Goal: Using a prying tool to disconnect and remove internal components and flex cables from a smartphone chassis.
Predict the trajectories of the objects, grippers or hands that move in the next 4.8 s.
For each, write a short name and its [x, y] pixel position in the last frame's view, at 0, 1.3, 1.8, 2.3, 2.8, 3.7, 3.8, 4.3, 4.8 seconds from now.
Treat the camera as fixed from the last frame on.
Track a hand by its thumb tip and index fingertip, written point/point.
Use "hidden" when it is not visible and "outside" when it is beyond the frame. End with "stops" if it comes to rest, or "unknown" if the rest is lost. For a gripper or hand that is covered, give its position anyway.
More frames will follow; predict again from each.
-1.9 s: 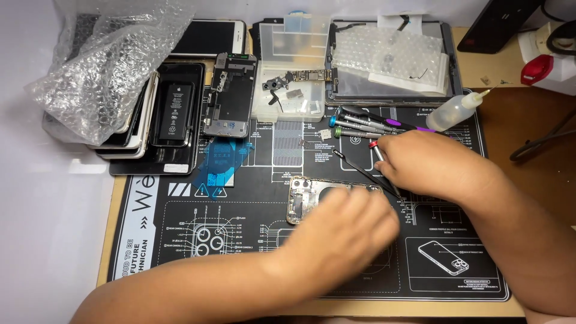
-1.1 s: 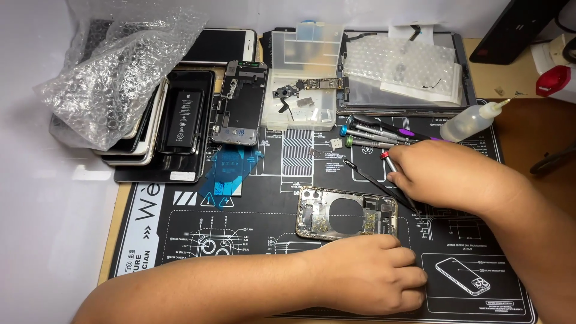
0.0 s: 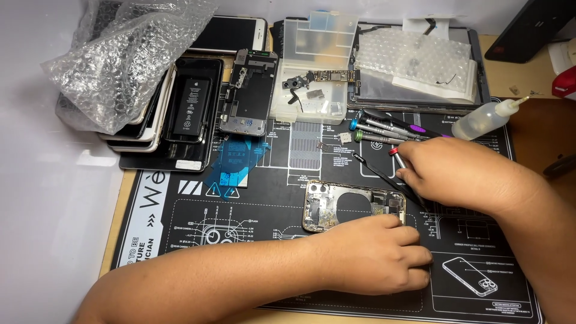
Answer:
open smartphone chassis: [354, 208] [354, 208] [354, 208] [354, 208] [354, 208] [364, 213] [361, 213] [353, 212] [353, 212]
left hand: [416, 272]/[413, 277] [415, 270]/[413, 275] [415, 269]/[410, 276] [415, 271]/[409, 276] [415, 272]/[410, 278] [369, 238]/[346, 180] [361, 244]/[341, 185] [334, 228]/[328, 185] [333, 174]/[327, 179]

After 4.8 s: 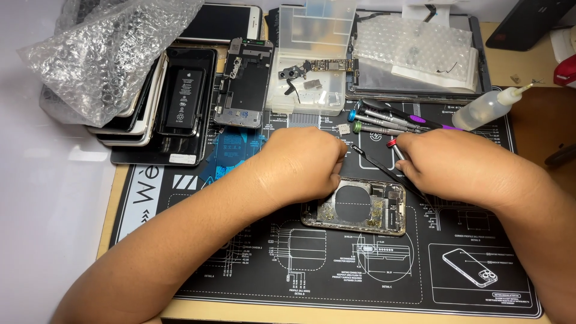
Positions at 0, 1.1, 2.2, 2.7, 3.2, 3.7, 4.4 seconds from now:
left hand: [332, 166]/[326, 171] [303, 165]/[310, 179] [309, 170]/[310, 181] [309, 175]/[315, 184] stops

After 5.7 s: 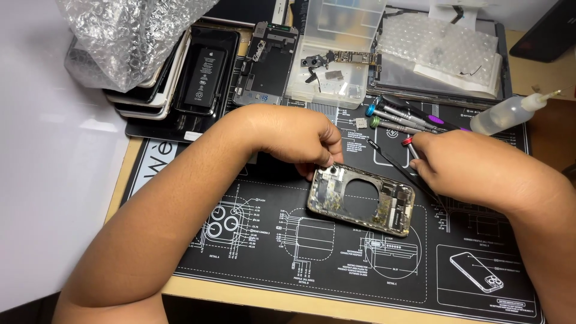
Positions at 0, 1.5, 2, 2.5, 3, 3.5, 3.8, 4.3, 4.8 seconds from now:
open smartphone chassis: [361, 199] [348, 208] [360, 188] [348, 181] [340, 181] [341, 185] [337, 183] stops
silver screwdriver with red cap: [414, 153] [415, 153] [413, 152] [427, 129] [393, 163] [389, 135] [394, 138] [370, 171] [371, 172]
left hand: [330, 161]/[334, 171] [363, 162]/[387, 161] [389, 237]/[331, 155] [348, 208]/[331, 160] [340, 214]/[324, 171] [347, 211]/[341, 165] [336, 209]/[327, 169] [331, 202]/[322, 166] [330, 200]/[321, 164]
right hand: [417, 162]/[418, 155] [416, 161]/[426, 166] [415, 163]/[434, 169] [418, 137]/[424, 130] [392, 168]/[383, 151] [402, 149]/[394, 124] [403, 156]/[398, 121] [385, 192]/[376, 163] [389, 200]/[380, 167]

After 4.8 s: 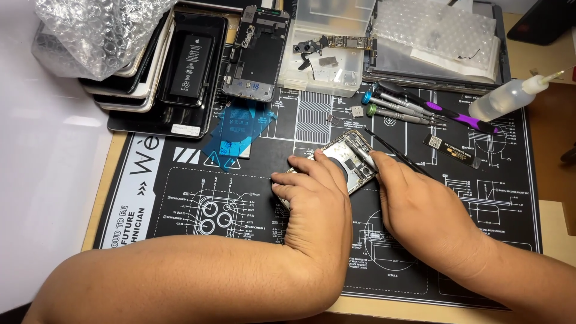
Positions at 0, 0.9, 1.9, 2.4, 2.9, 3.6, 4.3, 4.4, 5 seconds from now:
left hand: [326, 190]/[315, 153] [348, 195]/[334, 137] [348, 196]/[334, 137] [351, 198]/[335, 137] [352, 197]/[335, 137] [351, 196]/[337, 137] [351, 194]/[336, 138] [352, 197]/[336, 138] [353, 198]/[337, 138]
right hand: [387, 187]/[376, 154] [387, 187]/[376, 153] [388, 187]/[374, 152] [389, 187]/[374, 151] [390, 186]/[375, 150] [380, 175]/[365, 151] [382, 172]/[368, 144] [384, 173]/[367, 148] [373, 169]/[367, 145]

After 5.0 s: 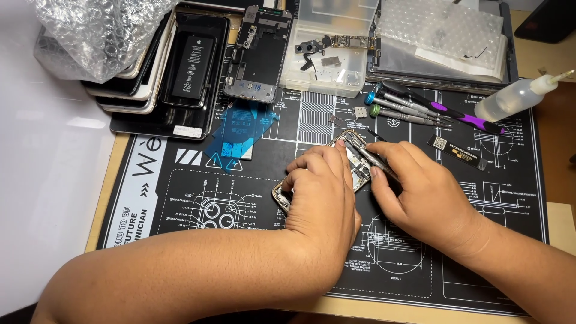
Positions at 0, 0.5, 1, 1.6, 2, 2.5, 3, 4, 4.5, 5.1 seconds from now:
right hand: [376, 171]/[370, 147] [382, 166]/[372, 149] [382, 168]/[372, 150] [377, 170]/[371, 151] [378, 170]/[369, 151] [379, 169]/[370, 153] [383, 165]/[372, 151] [377, 167]/[367, 149] [378, 167]/[378, 139] [384, 165]/[380, 153]

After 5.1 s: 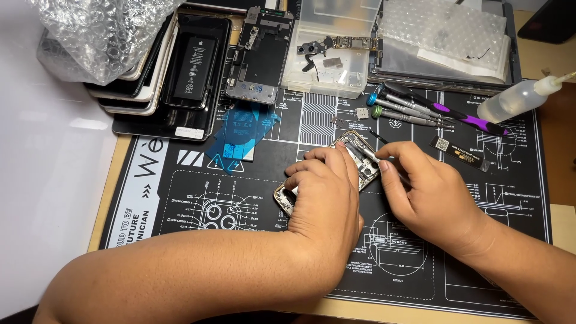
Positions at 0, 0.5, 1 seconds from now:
silver screwdriver with red cap: [374, 158] [399, 160] [399, 155]
left hand: [358, 204]/[337, 143] [345, 194]/[325, 151] [346, 197]/[330, 152]
right hand: [386, 168]/[382, 155] [391, 164]/[396, 149] [391, 163]/[397, 145]

